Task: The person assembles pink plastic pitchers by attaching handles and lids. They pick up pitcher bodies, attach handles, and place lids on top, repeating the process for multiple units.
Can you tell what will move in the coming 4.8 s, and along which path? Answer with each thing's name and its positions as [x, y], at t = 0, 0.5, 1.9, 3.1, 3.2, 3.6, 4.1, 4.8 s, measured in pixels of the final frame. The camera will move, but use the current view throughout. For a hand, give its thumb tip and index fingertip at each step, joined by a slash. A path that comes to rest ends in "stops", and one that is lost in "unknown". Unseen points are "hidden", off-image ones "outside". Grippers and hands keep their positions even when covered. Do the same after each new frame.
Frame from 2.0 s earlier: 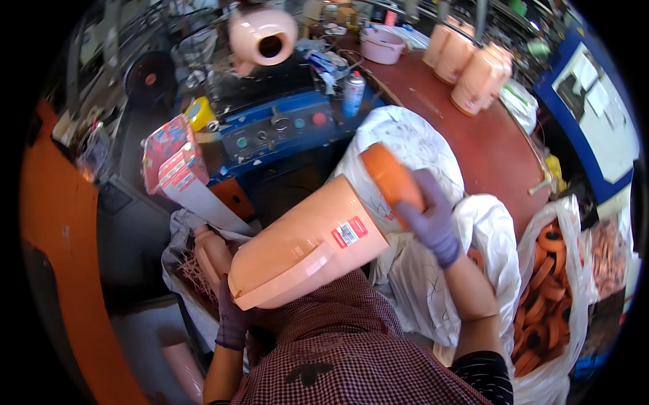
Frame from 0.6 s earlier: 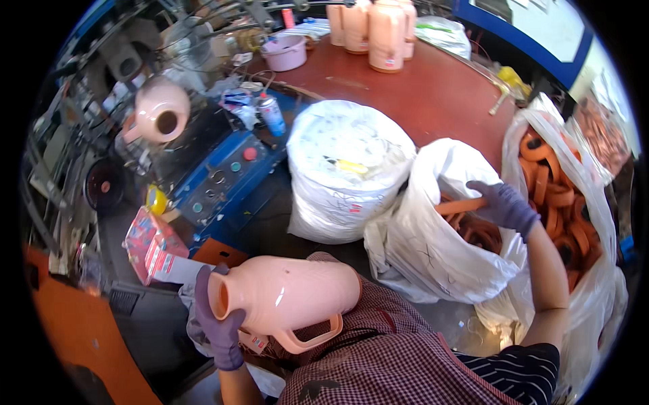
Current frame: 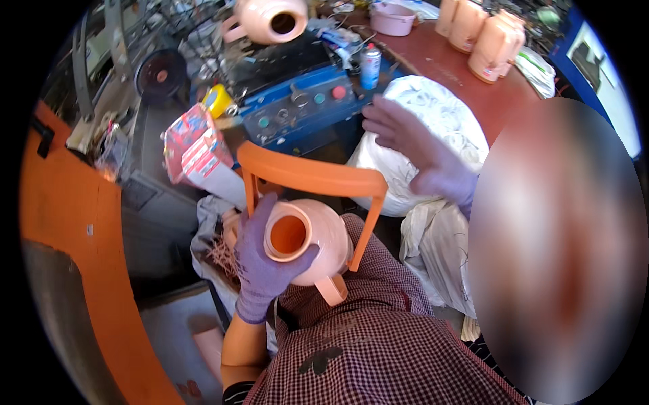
pink pitcher body: [307, 243] [296, 258] [320, 229] [468, 46] [470, 40] stops
pink pitcher body: hidden hidden hidden [251, 252] [250, 249] [210, 266] [268, 179] [380, 147]
orange U-shaped handle: [312, 174] [299, 131] [287, 118] hidden hidden hidden hidden hidden
left hand: [314, 250]/[271, 201] [290, 274]/[248, 225] [241, 204]/[281, 201] [249, 253]/[233, 255] [242, 253]/[230, 254] [195, 293]/[195, 293] [268, 251]/[279, 237] [322, 158]/[320, 136]
right hand: [398, 184]/[374, 102] [326, 174]/[317, 172] [388, 219]/[381, 206] [491, 59]/[495, 57] [498, 68]/[505, 66] [369, 156]/[356, 148] [390, 199]/[370, 149] [454, 233]/[436, 195]

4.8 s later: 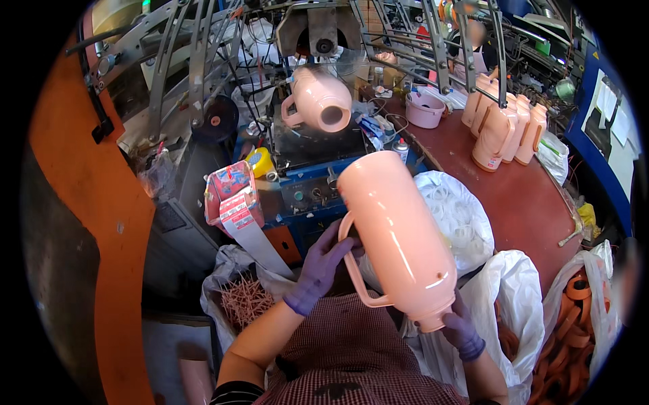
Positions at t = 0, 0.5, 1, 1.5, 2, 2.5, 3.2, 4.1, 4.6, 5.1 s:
pink pitcher body: [398, 238] [431, 213] [391, 169] [337, 142] [309, 118] [315, 104] [319, 94] [321, 98] [314, 96] [315, 96]
pink pitcher body with daisy print: [319, 98] [318, 96] [266, 210] [224, 232] [231, 251] [237, 239] [265, 232] [290, 245] [260, 254] [250, 253]
left hand: [349, 240]/[350, 220] [313, 104]/[330, 107] [263, 302]/[286, 283] [246, 321]/[263, 302] [254, 335]/[268, 317] [275, 328]/[268, 309] [275, 334]/[272, 305] [247, 333]/[242, 300] [228, 339]/[241, 314] [219, 340]/[234, 316]
right hand: [448, 316]/[440, 284] [475, 288]/[460, 271] [465, 231]/[442, 221] [410, 167]/[400, 177] [336, 127]/[356, 121] [333, 107]/[348, 118] [334, 99]/[333, 113] [336, 97]/[334, 105] [334, 97]/[333, 103] [341, 97]/[334, 106]

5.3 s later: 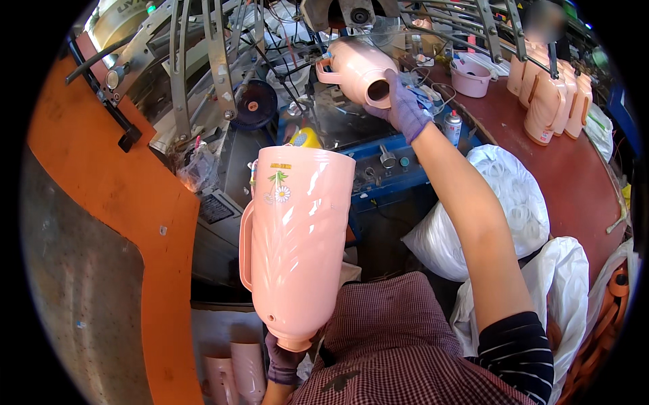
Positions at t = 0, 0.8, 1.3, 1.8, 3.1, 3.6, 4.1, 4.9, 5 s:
pink pitcher body: [360, 71] [377, 82] stops
pink pitcher body with daisy print: [299, 243] [334, 240] [407, 299] [390, 303] [365, 300] [380, 317] [380, 288] [397, 297] [379, 299]
orange round lid: hidden hidden hidden hidden [419, 260] [434, 292] [446, 317] hidden hidden
left hand: [269, 329]/[287, 306] [292, 315]/[301, 287] [351, 276]/[350, 250] [328, 285]/[324, 266] [322, 330]/[313, 311] [305, 317]/[286, 267] [332, 265]/[303, 212] [394, 315]/[384, 274] [376, 316]/[352, 273]
right hand: [387, 69]/[379, 79] [442, 153]/[440, 156] [597, 352]/[598, 356] [611, 317]/[619, 310] [423, 295]/[426, 258] [439, 271]/[430, 266] [551, 291]/[555, 286] [428, 337]/[425, 318] [421, 298]/[454, 245]

